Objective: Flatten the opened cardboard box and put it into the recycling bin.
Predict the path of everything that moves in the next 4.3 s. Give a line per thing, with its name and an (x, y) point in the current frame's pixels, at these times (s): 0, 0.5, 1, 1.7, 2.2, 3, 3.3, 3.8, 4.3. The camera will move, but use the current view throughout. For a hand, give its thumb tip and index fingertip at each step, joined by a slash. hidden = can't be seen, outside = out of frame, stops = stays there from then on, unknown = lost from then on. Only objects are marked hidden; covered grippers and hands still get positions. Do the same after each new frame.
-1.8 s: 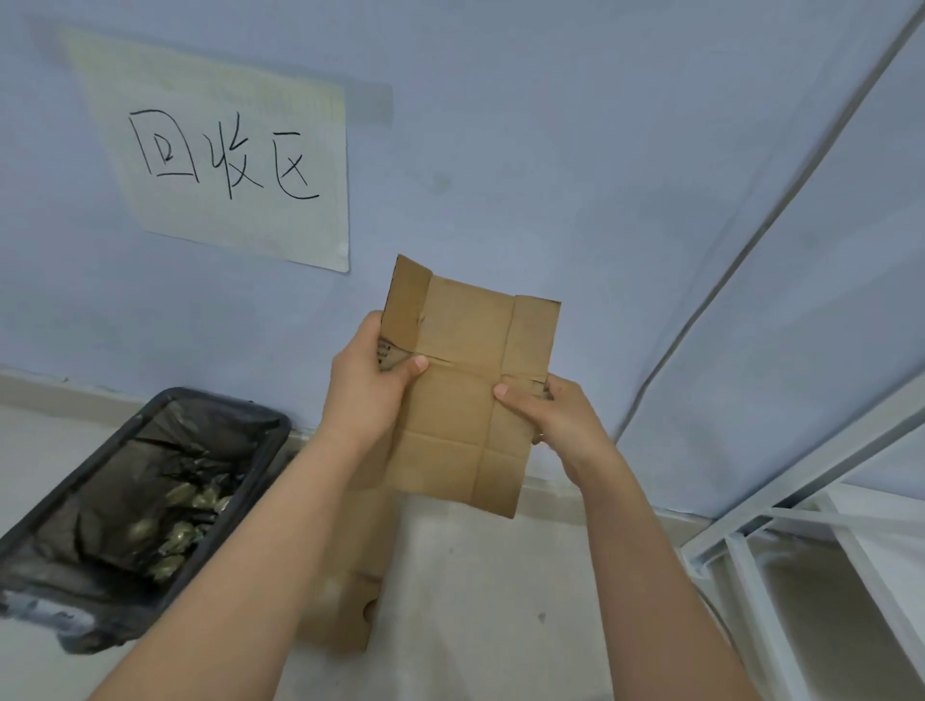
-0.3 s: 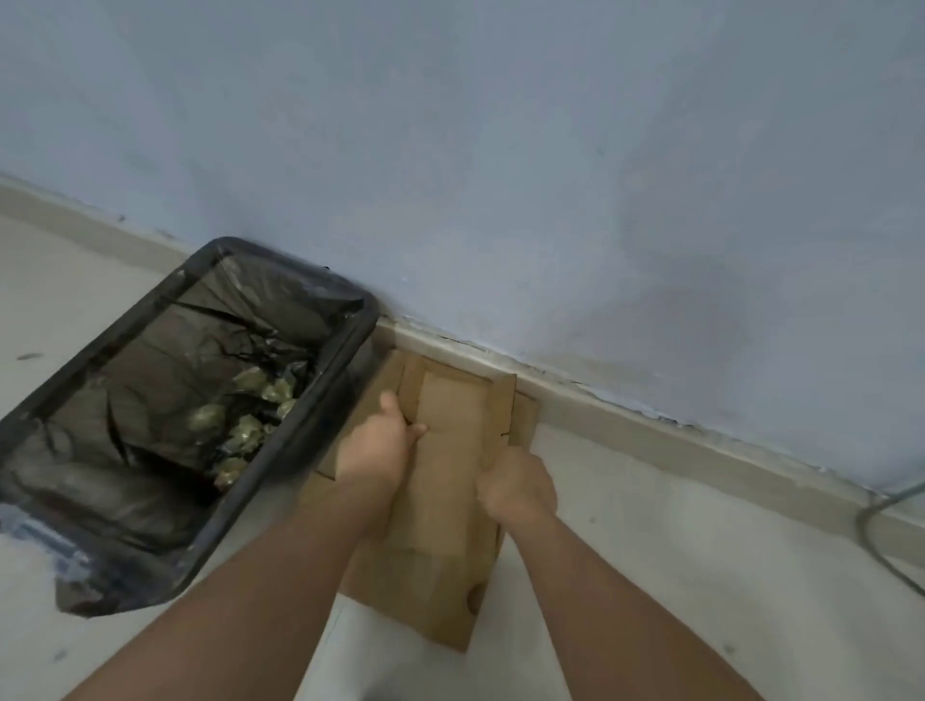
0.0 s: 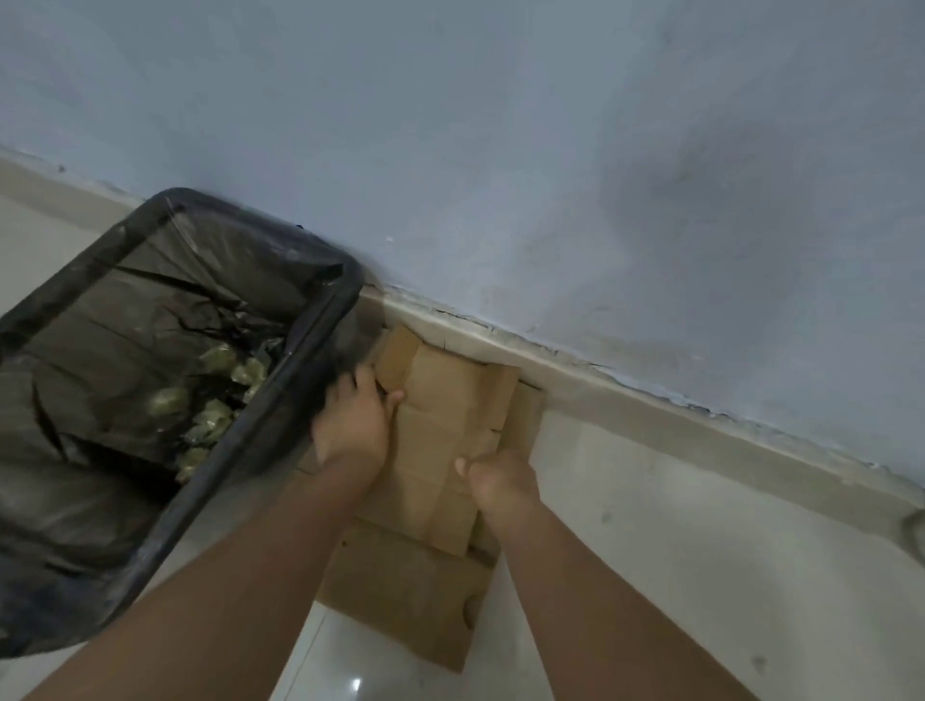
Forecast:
crumpled wad of tape: hidden hidden hidden (401, 275) (25, 149) (130, 272) (142, 285) hidden hidden
left hand: (395, 388)/(365, 382) (390, 385)/(379, 351) (392, 378)/(382, 337) (411, 192)/(442, 260) (38, 28)/outside (71, 267)/(70, 279) (76, 267)/(90, 275) (309, 277)/(312, 240) (436, 421)/(416, 362)
right hand: (460, 455)/(475, 470) (465, 461)/(464, 480) (458, 464)/(475, 473) (391, 255)/(420, 246) (132, 19)/outside (415, 272)/(400, 294) (418, 276)/(417, 266) (480, 301)/(476, 278) (481, 430)/(483, 406)

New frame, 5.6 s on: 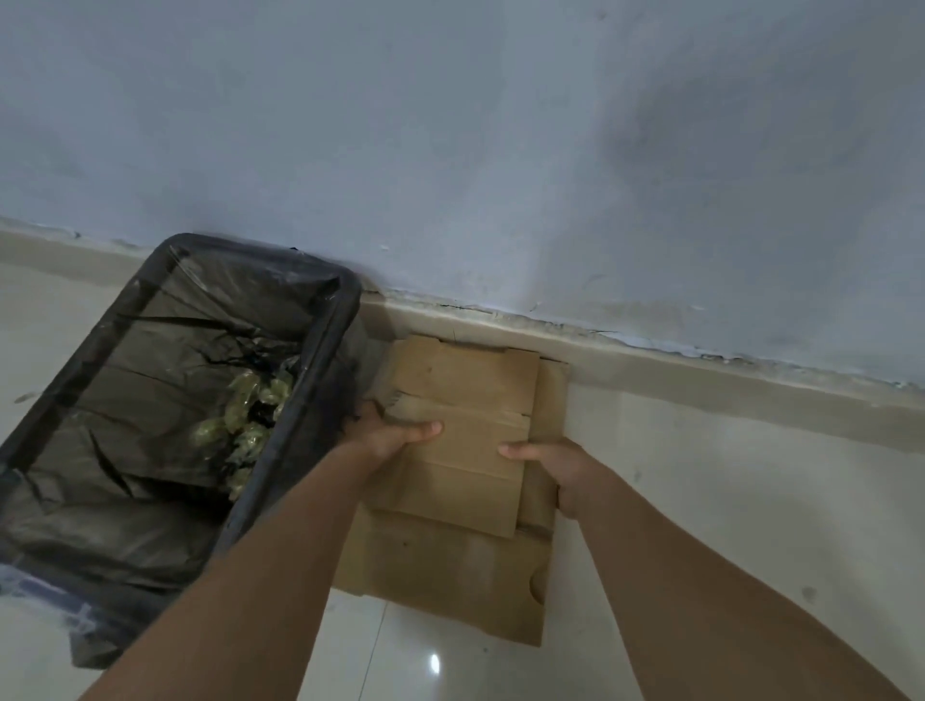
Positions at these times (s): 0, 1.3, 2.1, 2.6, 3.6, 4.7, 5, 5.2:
small flattened cardboard box: (457, 434) (365, 329) (202, 345) (202, 349) (375, 400) (357, 403) (358, 396) (338, 405)
large flattened cardboard box: (451, 538) (311, 581) (157, 498) (168, 493) (362, 580) (333, 564) (329, 553) (319, 567)
left hand: (443, 424)/(375, 401) (301, 307)/(246, 285) (165, 359)/(169, 365) (202, 356)/(205, 340) (405, 424)/(384, 393) (373, 419)/(358, 386) (360, 432)/(354, 387) (351, 420)/(344, 407)
right hand: (488, 453)/(513, 445) (448, 352)/(467, 342) (217, 366)/(278, 381) (226, 355)/(281, 354) (420, 418)/(488, 413) unknown

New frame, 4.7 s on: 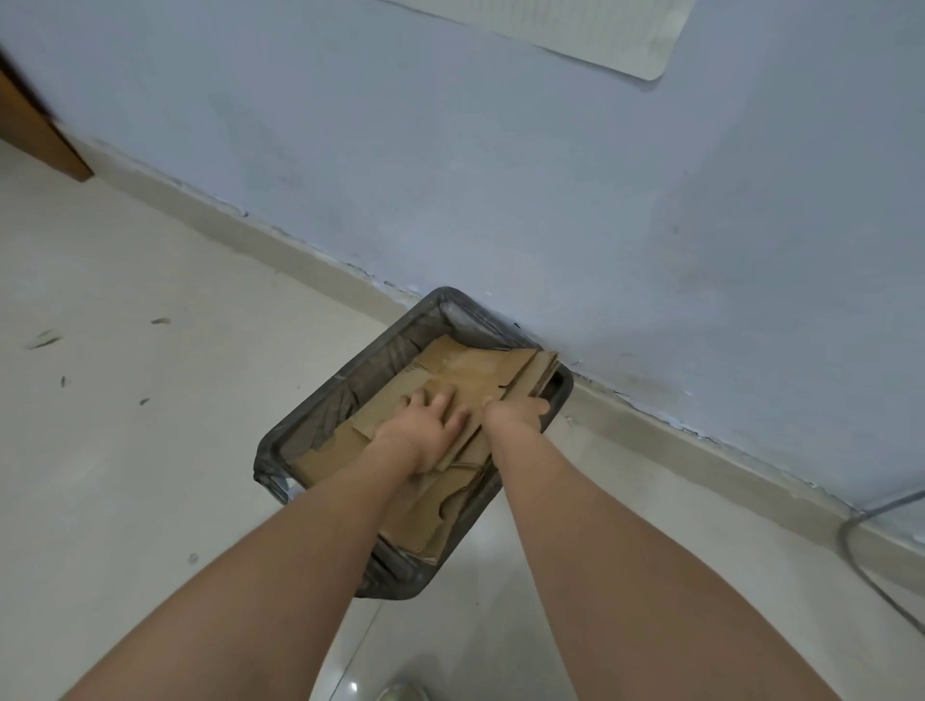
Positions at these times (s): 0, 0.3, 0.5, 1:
left hand: (464, 406)/(449, 383) (453, 412)/(449, 382) (453, 402)/(439, 394) (439, 438)/(427, 404)

